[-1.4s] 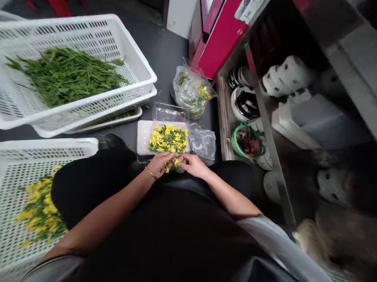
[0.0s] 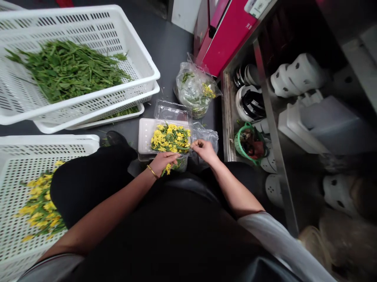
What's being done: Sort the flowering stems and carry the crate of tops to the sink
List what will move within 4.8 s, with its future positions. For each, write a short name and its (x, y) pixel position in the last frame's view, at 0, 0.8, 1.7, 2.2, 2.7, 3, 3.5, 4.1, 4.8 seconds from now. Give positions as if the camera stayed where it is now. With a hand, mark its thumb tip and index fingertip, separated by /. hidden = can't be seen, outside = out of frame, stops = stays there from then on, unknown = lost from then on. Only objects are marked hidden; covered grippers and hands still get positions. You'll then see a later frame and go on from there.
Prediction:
bunch of yellow flowering stems: (170, 167) (169, 172) (167, 157) (170, 169) (170, 168) (159, 162) (164, 163) (169, 175) (167, 168)
left hand: (180, 157)/(180, 157) (179, 163)/(179, 166) (172, 144)/(172, 142) (180, 158)/(181, 161) (178, 158)/(177, 161) (163, 147)/(167, 151) (173, 150)/(171, 154) (180, 166)/(177, 170) (177, 156)/(176, 158)
right hand: (190, 146)/(192, 148) (178, 143)/(178, 141) (179, 148)/(178, 146) (179, 151)/(179, 152) (185, 161)/(185, 163) (183, 148)/(181, 147) (187, 155)/(187, 156) (186, 159)/(182, 160) (186, 144)/(185, 144)

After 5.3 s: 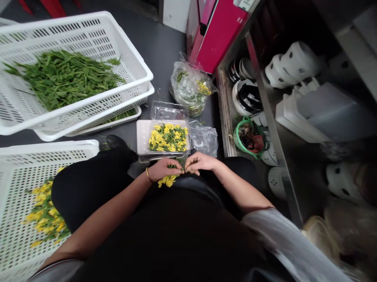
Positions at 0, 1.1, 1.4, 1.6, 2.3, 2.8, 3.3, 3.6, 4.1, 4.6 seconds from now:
bunch of yellow flowering stems: (168, 179) (166, 172) (167, 174) (164, 166) (165, 166) (169, 172) (167, 173) (167, 164) (168, 164) (168, 175)
left hand: (181, 172)/(182, 173) (179, 162)/(178, 163) (180, 164)/(177, 167) (173, 154)/(172, 157) (174, 152)/(173, 155) (179, 160)/(177, 161) (180, 163)/(177, 164) (174, 151)/(174, 151) (176, 152)/(174, 149) (182, 166)/(181, 169)
right hand: (187, 172)/(186, 173) (183, 160)/(182, 159) (178, 161)/(179, 163) (182, 161)/(182, 163) (186, 139)/(185, 141) (184, 165)/(183, 167) (174, 147)/(174, 147) (184, 148)/(183, 149) (176, 155)/(177, 154) (178, 157)/(182, 160)

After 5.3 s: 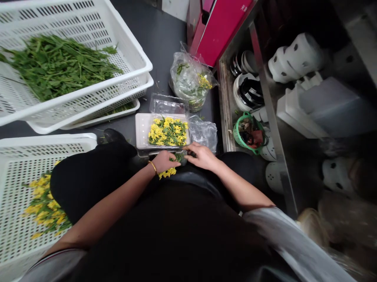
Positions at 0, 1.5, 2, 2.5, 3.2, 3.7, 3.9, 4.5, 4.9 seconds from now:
bunch of yellow flowering stems: hidden hidden (173, 147) (167, 149) (163, 142) (170, 153) (164, 145) (162, 142) (161, 143)
left hand: (181, 164)/(174, 167) (62, 147)/(59, 142) (177, 144)/(172, 146) (169, 145)/(167, 146) (170, 138)/(167, 141) (175, 147)/(169, 148) (168, 143)/(167, 144) (169, 137)/(169, 142) (171, 138)/(168, 141)
right hand: (186, 158)/(183, 150) (169, 137)/(169, 134) (174, 147)/(176, 149) (181, 161)/(181, 158) (177, 136)/(178, 136) (176, 157)/(178, 157) (182, 154)/(185, 151) (185, 130)/(185, 130) (183, 129)/(183, 129)

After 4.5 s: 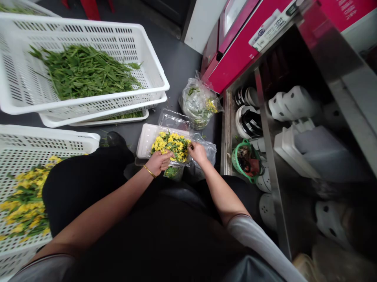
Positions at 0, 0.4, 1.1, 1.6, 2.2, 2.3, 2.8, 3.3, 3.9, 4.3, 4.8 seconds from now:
bunch of yellow flowering stems: (167, 157) (165, 157) (166, 161) (167, 157) (177, 167) (178, 169) (161, 151) (170, 160) (174, 170) (175, 168) (176, 173)
left hand: (175, 153)/(173, 157) (176, 154)/(172, 156) (177, 161)/(176, 162) (177, 156)/(170, 158) (183, 172)/(176, 171) (184, 173)/(177, 172) (164, 154)/(168, 150) (178, 159)/(177, 158) (181, 175)/(174, 172) (180, 168)/(171, 169) (181, 176)/(175, 175)
right hand: (189, 148)/(188, 147) (187, 146)/(187, 146) (184, 166)/(187, 167) (191, 149)/(190, 149) (181, 171)/(184, 171) (181, 173)/(184, 173) (184, 157)/(184, 155) (187, 152)/(188, 155) (183, 167)/(185, 170) (181, 165)/(180, 166) (187, 175)/(187, 176)

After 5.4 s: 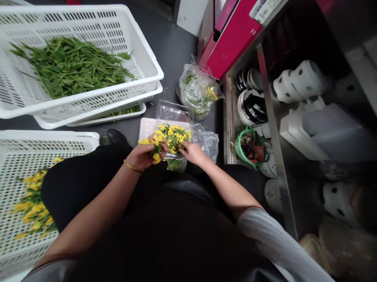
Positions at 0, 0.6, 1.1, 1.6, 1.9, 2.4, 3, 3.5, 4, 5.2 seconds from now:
bunch of yellow flowering stems: (156, 146) (168, 153) (173, 166) (172, 168) (166, 159) (173, 167) (158, 148) (163, 152) (166, 155) (169, 160)
left hand: (158, 148)/(163, 143) (177, 149)/(175, 150) (184, 169)/(180, 170) (182, 168)/(180, 169) (173, 158)/(177, 157) (181, 172)/(183, 166) (166, 141)/(165, 146) (175, 150)/(173, 148) (171, 151)/(175, 152) (180, 159)/(177, 155)
right hand: (179, 152)/(180, 149) (180, 154)/(179, 154) (183, 165)/(184, 166) (183, 167)/(183, 169) (188, 160)/(188, 160) (186, 150)/(185, 150) (181, 148)/(182, 148) (180, 151)/(181, 154) (189, 145)/(189, 144) (179, 153)/(181, 154)

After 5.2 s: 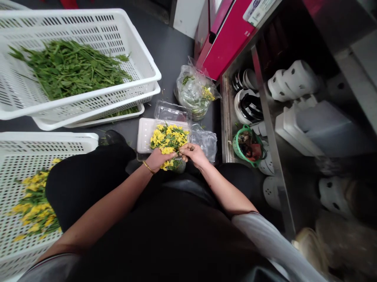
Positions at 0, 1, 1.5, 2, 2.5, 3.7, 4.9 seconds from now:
bunch of yellow flowering stems: (168, 157) (161, 150) (173, 164) (161, 151) (168, 158) (166, 158) (157, 147)
left hand: (178, 156)/(175, 153) (173, 146)/(171, 147) (182, 166)/(178, 165) (172, 151)/(172, 150) (180, 157)/(179, 153) (179, 156)/(177, 150) (162, 140)/(165, 137)
right hand: (178, 151)/(179, 152) (183, 145)/(183, 146) (184, 161)/(184, 166) (179, 147)/(178, 146) (176, 163)/(179, 163) (176, 153)/(177, 155) (187, 142)/(186, 142)

